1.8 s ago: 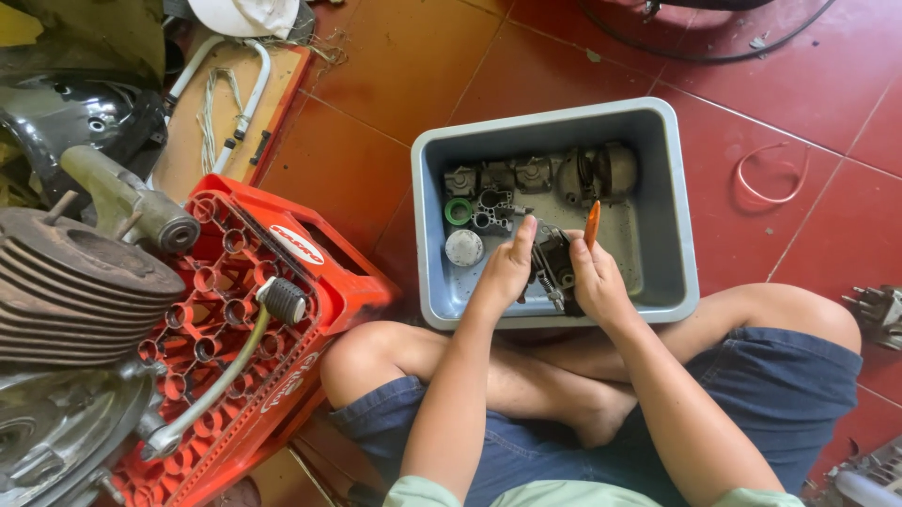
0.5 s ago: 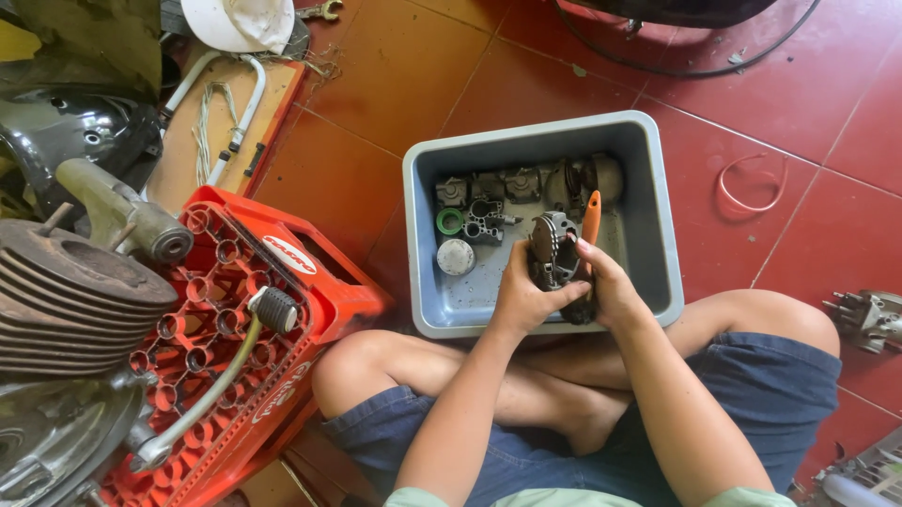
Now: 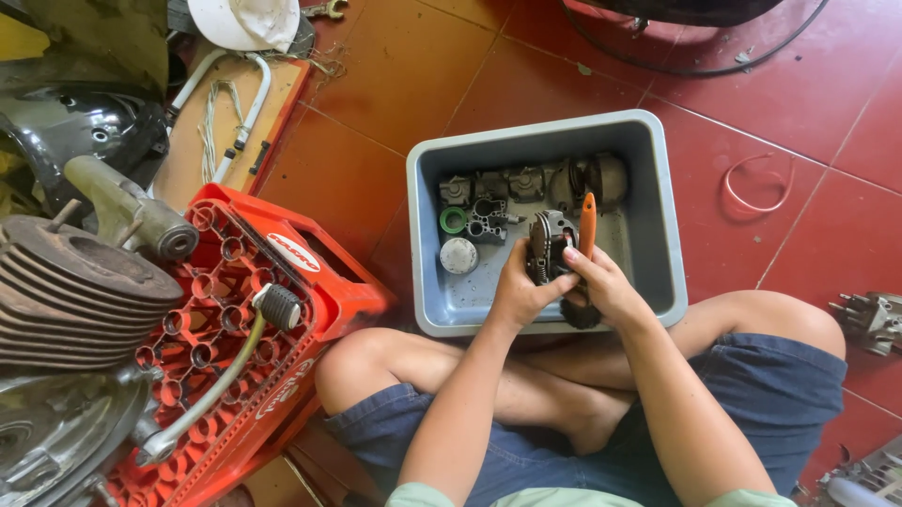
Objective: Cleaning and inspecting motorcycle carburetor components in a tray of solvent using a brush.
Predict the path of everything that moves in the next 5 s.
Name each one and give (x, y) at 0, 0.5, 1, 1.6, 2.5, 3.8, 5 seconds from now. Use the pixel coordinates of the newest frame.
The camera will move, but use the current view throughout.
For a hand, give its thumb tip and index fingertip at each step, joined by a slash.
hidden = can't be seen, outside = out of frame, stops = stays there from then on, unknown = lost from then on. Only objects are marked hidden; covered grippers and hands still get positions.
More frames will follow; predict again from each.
left hand: (583, 280)/(549, 250) (593, 273)/(566, 247) (592, 274)/(566, 246) (550, 244)/(534, 216) (538, 235)/(530, 241) (513, 234)/(527, 250) (510, 229)/(523, 230)
right hand: (572, 250)/(570, 258) (566, 249)/(564, 255) (563, 252)/(564, 257) (563, 256)/(558, 227) (568, 240)/(553, 231) stops

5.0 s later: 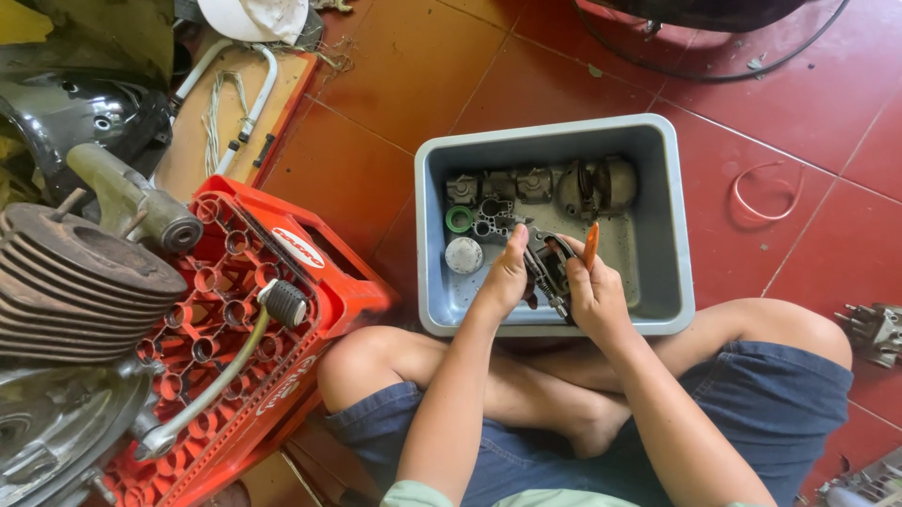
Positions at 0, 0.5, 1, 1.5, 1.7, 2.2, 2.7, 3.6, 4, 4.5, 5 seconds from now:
orange-handled brush: (589, 261) (591, 249) (593, 254) (591, 250) (596, 249) (602, 260) (604, 274) (606, 260) (600, 249) stops
metal carburetor part with round plate: (550, 269) (556, 259) (560, 253) (558, 241) (563, 242) (557, 266) (560, 277) stops
left hand: (517, 231)/(528, 232) (548, 241)/(532, 257) (563, 253)/(551, 244) (586, 262)/(544, 241) (585, 263)/(538, 234) (559, 260)/(535, 240) (550, 232)/(550, 230) (544, 242)/(543, 276) (527, 225)/(540, 286) (543, 233)/(538, 272) (545, 237)/(536, 270)
right hand: (574, 262)/(558, 239) (581, 252)/(564, 240) (571, 251)/(565, 255) (577, 247)/(567, 261) (577, 250)/(567, 257) (579, 258)/(564, 243) (583, 278)/(564, 242) (581, 260)/(558, 244) (590, 250)/(567, 264) (593, 250)/(563, 255) (593, 245)/(564, 256)

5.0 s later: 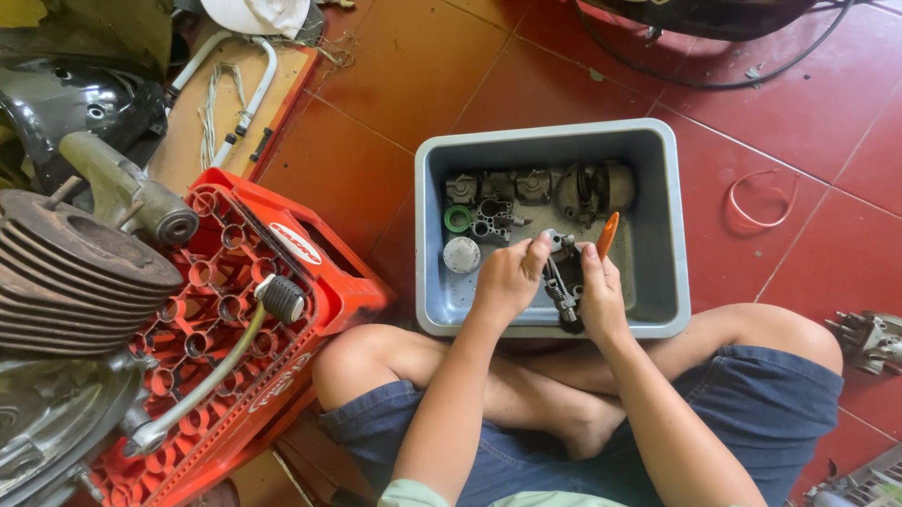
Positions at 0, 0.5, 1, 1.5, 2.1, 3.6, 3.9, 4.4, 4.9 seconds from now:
orange-handled brush: (602, 249) (602, 253) (600, 260) (591, 243) (607, 248) (581, 304) (587, 295) (610, 288) (621, 288)
metal carburetor part with round plate: (564, 276) (562, 277) (559, 279) (570, 266) (572, 268) (530, 258) (535, 263) (536, 265) (542, 262)
left hand: (546, 237)/(535, 270) (546, 248)/(536, 258) (543, 247)/(535, 274) (528, 235)/(538, 249) (541, 238)/(551, 249) (490, 239)/(525, 235) (499, 238)/(521, 240) (502, 235)/(525, 234) (514, 231)/(528, 233)
right hand: (592, 247)/(563, 257) (587, 255)/(557, 257) (586, 260)/(557, 254) (592, 236)/(563, 268) (601, 239)/(575, 267) (543, 274)/(543, 267) (553, 276)/(554, 274) (572, 275)/(572, 279) (578, 283)/(576, 283)

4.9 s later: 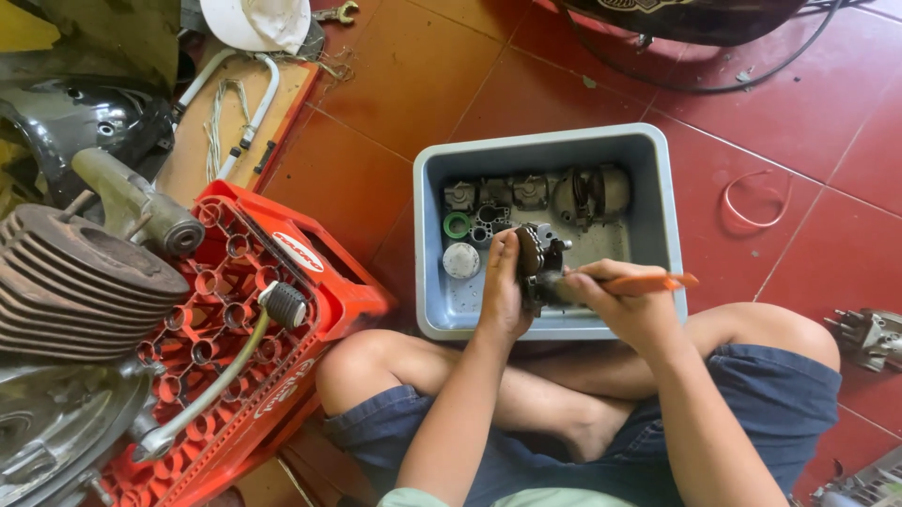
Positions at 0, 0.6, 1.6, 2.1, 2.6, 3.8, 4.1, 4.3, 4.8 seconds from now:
orange-handled brush: (617, 286) (616, 291) (613, 302) (592, 302) (631, 291) (606, 326) (621, 302) (644, 272) (616, 295)
metal carburetor part with round plate: (540, 262) (534, 263) (543, 280) (531, 276) (524, 267) (534, 284) (534, 283) (528, 282) (550, 276)
left hand: (511, 232)/(525, 234) (508, 231)/(512, 241) (524, 243)/(527, 239) (516, 252)/(531, 233) (511, 250)/(524, 226) (470, 237)/(526, 241) (491, 243)/(523, 244) (501, 247)/(515, 242) (518, 236)/(517, 240)
right hand: (575, 282)/(573, 281) (580, 284)/(578, 282) (568, 278)/(564, 275) (552, 281)/(550, 286) (598, 269)/(588, 267) (561, 300)/(557, 300) (585, 273)/(577, 274) (626, 247)/(603, 256) (608, 259)/(591, 251)

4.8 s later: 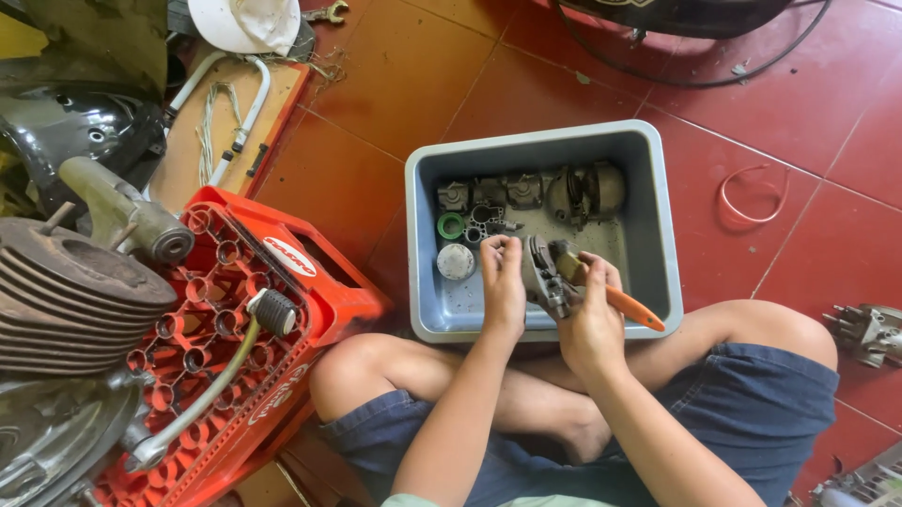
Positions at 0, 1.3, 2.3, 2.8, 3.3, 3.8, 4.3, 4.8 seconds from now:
orange-handled brush: (612, 296) (578, 270) (597, 261) (588, 258) (577, 255) stops
metal carburetor part with round plate: (545, 277) (541, 278) (546, 271) (545, 262) (539, 259) stops
left hand: (513, 238)/(512, 242) (493, 242)/(526, 239) (523, 249)/(528, 227) (565, 291)/(551, 261) (561, 286)/(526, 252) (559, 281)/(527, 251) (561, 282)/(515, 252) (560, 258)/(537, 245)
right hand: (603, 260)/(586, 252) (574, 262)/(559, 274) (574, 264)/(559, 247) (564, 247)/(556, 234) (557, 245)/(545, 242) (551, 247)/(543, 242) (554, 248)/(547, 242) (557, 249)/(548, 236)

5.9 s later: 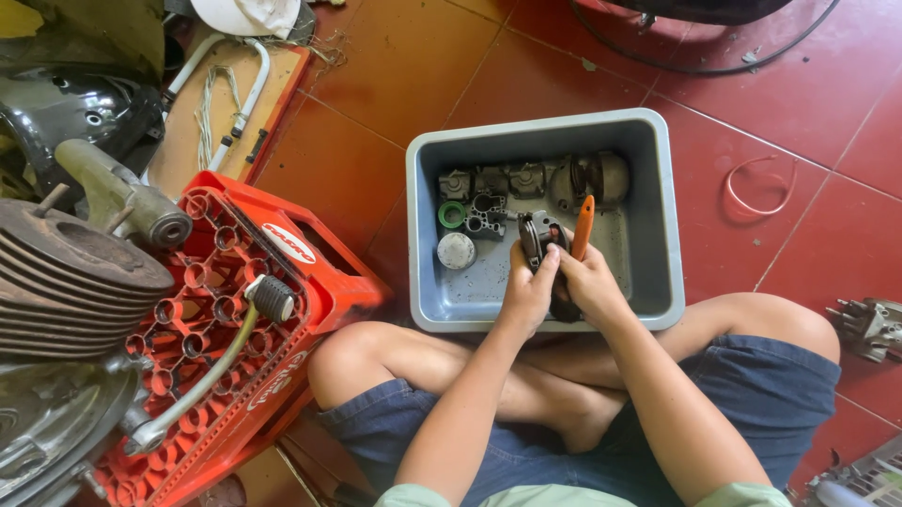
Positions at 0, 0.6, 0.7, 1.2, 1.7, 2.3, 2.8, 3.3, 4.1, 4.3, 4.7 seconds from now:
orange-handled brush: (579, 249) (582, 248) (583, 248) (580, 249) (582, 249) (604, 246) (618, 243) (620, 241) (716, 224) (737, 228) (862, 273)
metal carburetor part with round plate: (541, 242) (543, 239) (542, 239) (546, 239) (548, 241) (565, 239) (589, 239) (599, 233) (613, 236) stops
left hand: (556, 245)/(542, 241) (563, 244)/(547, 236) (560, 244)/(545, 237) (556, 250)/(534, 234) (558, 249)/(537, 230) (586, 249)/(552, 237) (576, 275)/(564, 259) (588, 265)/(583, 238) (557, 206)/(562, 196) (580, 218)/(587, 208) (791, 263)/(805, 252)
right hand: (554, 241)/(547, 242) (559, 238)/(550, 232) (557, 243)/(552, 232) (555, 254)/(550, 249) (555, 254)/(551, 246) (567, 245)/(574, 233) (581, 249)/(621, 237) (598, 252)/(625, 223) (691, 208)/(687, 192) (711, 211)/(709, 195) (823, 243)/(831, 227)

